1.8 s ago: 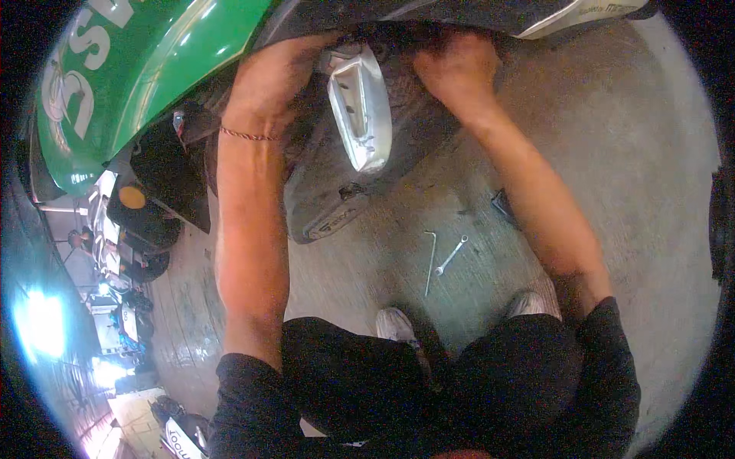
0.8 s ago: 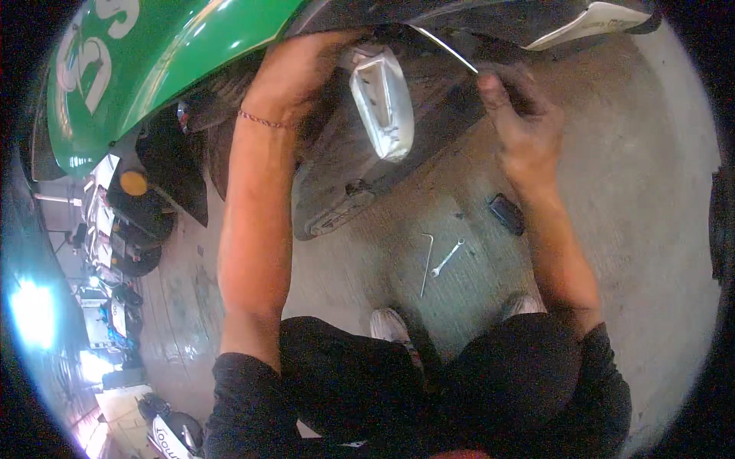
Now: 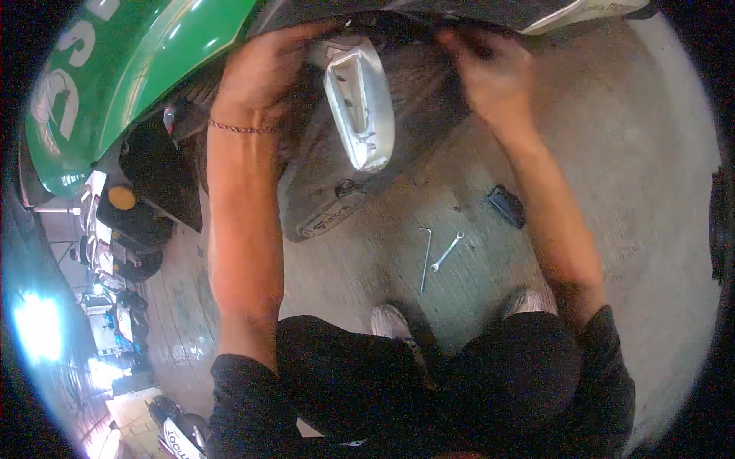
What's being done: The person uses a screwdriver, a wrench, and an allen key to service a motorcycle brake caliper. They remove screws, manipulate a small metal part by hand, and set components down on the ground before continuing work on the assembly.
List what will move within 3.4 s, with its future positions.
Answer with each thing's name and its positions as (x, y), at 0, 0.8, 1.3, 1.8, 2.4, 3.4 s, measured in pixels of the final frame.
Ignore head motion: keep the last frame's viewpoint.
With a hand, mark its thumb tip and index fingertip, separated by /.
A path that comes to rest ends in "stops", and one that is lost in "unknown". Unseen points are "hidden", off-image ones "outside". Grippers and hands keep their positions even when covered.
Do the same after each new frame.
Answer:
slim metal hand tool: (446, 35) (448, 32) (455, 34) hidden hidden (466, 33)
left hand: (315, 33)/(339, 18) (327, 34)/(343, 20) (318, 42)/(334, 27) (316, 30)/(327, 11) (320, 32)/(333, 26) (311, 25)/(332, 0)
right hand: (438, 38)/(455, 32) (462, 48)/(475, 44) (492, 48)/(487, 57) (430, 25)/(444, 19) (445, 23)/(451, 13) (500, 49)/(484, 49)

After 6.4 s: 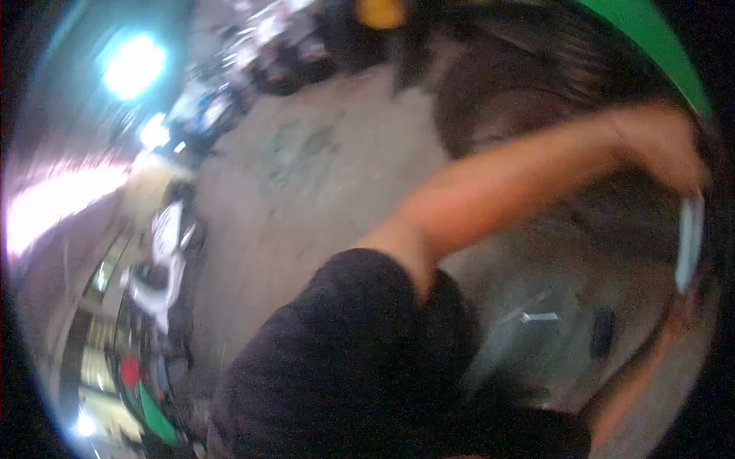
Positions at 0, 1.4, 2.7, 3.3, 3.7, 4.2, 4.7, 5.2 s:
silver metal footpeg: (689, 241) (616, 181) (619, 183) (618, 177) (615, 176) (611, 180) (627, 188) (618, 176)
slim metal hand tool: hidden (699, 225) (696, 217) (695, 205) (694, 198) (699, 222) (695, 204) (692, 189)
left hand: (682, 176)/(687, 167) (614, 96)/(643, 100) (640, 104)/(645, 108) (632, 103)/(656, 100) (640, 102)/(652, 101) (625, 99)/(642, 101) (646, 108)/(659, 124) (629, 92)/(648, 92)
right hand: (700, 266)/(707, 262) (698, 263)/(699, 260) (701, 261)/(690, 246) (673, 177)/(684, 181) (698, 224)/(700, 218) (705, 259)/(696, 250) (680, 184)/(685, 182) (694, 212)/(695, 203)

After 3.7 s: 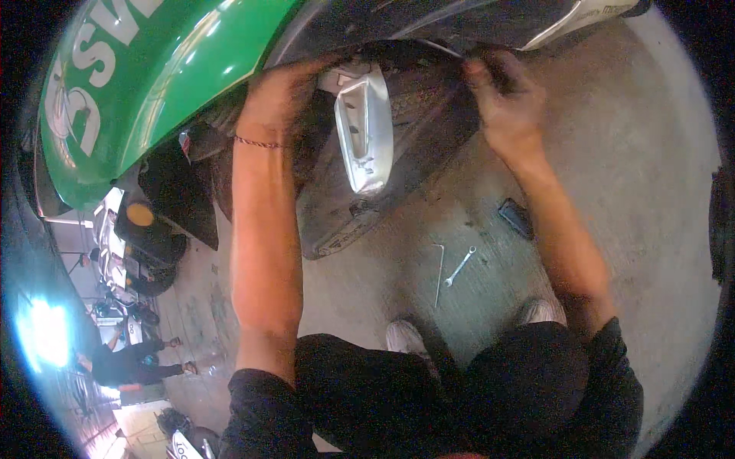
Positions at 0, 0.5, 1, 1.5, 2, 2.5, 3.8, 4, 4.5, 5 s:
silver metal footpeg: (364, 129) (369, 133) (372, 128) (370, 125) (370, 130) (346, 124) (363, 123) (372, 127) (377, 126) (362, 118)
left hand: (327, 57)/(342, 40) (320, 68)/(339, 50) (323, 60)/(351, 53) (317, 61)/(334, 39) (324, 54)/(356, 50) (336, 56)/(356, 47) (320, 42)/(344, 33) (318, 54)/(352, 45) (329, 64)/(354, 52) (332, 59)/(341, 51)
right hand: (471, 63)/(476, 56) (493, 76)/(488, 82) (436, 59)/(446, 50) (459, 62)/(461, 53) (481, 83)/(483, 79) (439, 59)/(449, 54) (447, 64)/(457, 55) (476, 79)/(478, 67) (471, 71)/(470, 63) (445, 55)/(450, 46)

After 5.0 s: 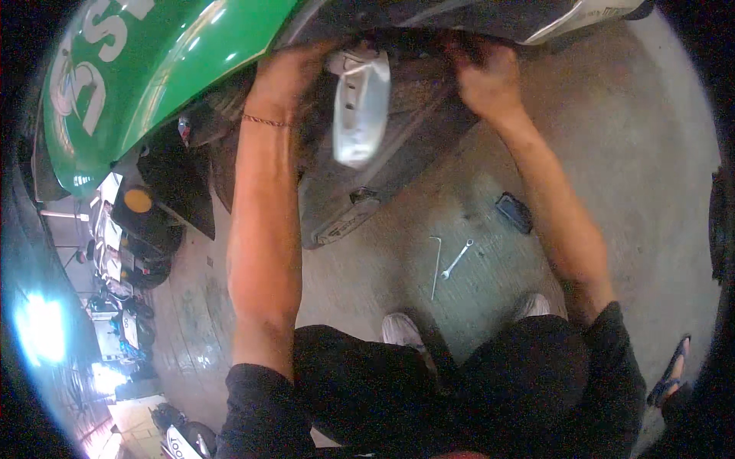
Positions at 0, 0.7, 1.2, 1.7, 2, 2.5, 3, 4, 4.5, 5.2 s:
silver metal footpeg: (361, 107) (386, 111) (386, 112) (383, 114) (382, 116) (378, 116) (376, 118) (379, 121) (434, 106) (453, 101)
left hand: (332, 48)/(340, 40) (342, 58)/(367, 32) (336, 61)/(358, 40) (329, 58)/(344, 36) (324, 52)/(337, 38) (323, 54)/(336, 39) (320, 53)/(334, 39) (326, 51)/(341, 36) (410, 46)/(391, 53) (403, 54)/(393, 63)
right hand: (444, 47)/(449, 39) (460, 55)/(463, 45) (462, 63)/(461, 45) (483, 76)/(488, 64) (478, 68)/(477, 60) (483, 62)/(474, 59) (488, 60)/(472, 63) (445, 50)/(454, 49) (524, 84)/(527, 60) (518, 93)/(531, 76)

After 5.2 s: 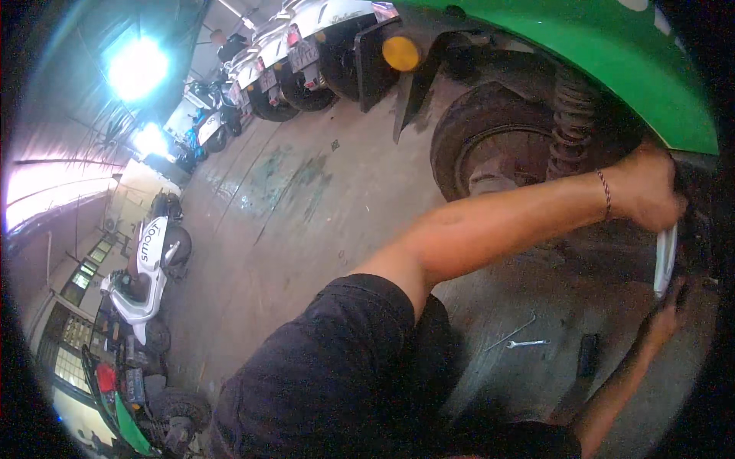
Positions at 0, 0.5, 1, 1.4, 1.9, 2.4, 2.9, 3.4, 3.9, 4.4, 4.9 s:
silver metal footpeg: (665, 258) (644, 223) (639, 211) (646, 212) (644, 211) (643, 210) (648, 220) (644, 220) (641, 220) (655, 238) (620, 327)
left hand: (673, 203)/(659, 196) (678, 177)/(672, 168) (651, 164)/(669, 167) (652, 164)/(673, 164) (649, 178)/(664, 170) (649, 169)/(670, 168) (665, 175)/(683, 175) (653, 164)/(662, 158) (644, 138)/(648, 143) (621, 131)/(632, 126) (597, 275)/(588, 262)
right hand: (674, 284)/(685, 281) (566, 352)/(576, 343) (677, 247)/(647, 247) (681, 239)/(655, 248) (685, 242)/(657, 248) (682, 238)/(658, 248) (679, 239)/(656, 255) (679, 254)/(654, 264) (676, 258)/(651, 264) (675, 237)/(649, 246) (624, 332)/(620, 324)

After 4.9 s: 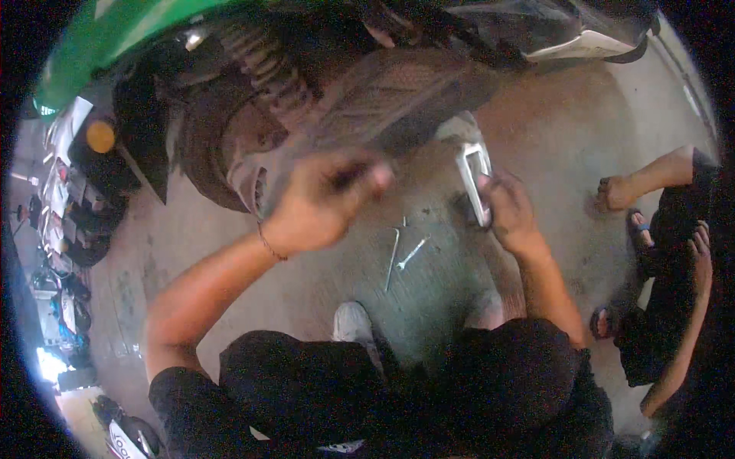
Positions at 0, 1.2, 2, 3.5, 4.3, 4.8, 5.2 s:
slim metal hand tool: hidden hidden (438, 200) hidden (403, 27) stops
long L-shaped allen key: (392, 258) (392, 258) hidden (314, 36) (314, 26) (325, 40) (345, 52)
left hand: (384, 169)/(375, 164) (378, 285)/(381, 271) (373, 271)/(376, 249) (237, 66)/(246, 49) (239, 53)/(245, 33) (265, 82)/(275, 58) (302, 101)/(314, 64)
right hand: (477, 180)/(469, 176) (400, 243)/(397, 230) (438, 180)/(441, 183) (365, 94)/(379, 22) (368, 93)/(381, 20) (371, 90)/(378, 19) (370, 88)/(373, 18)

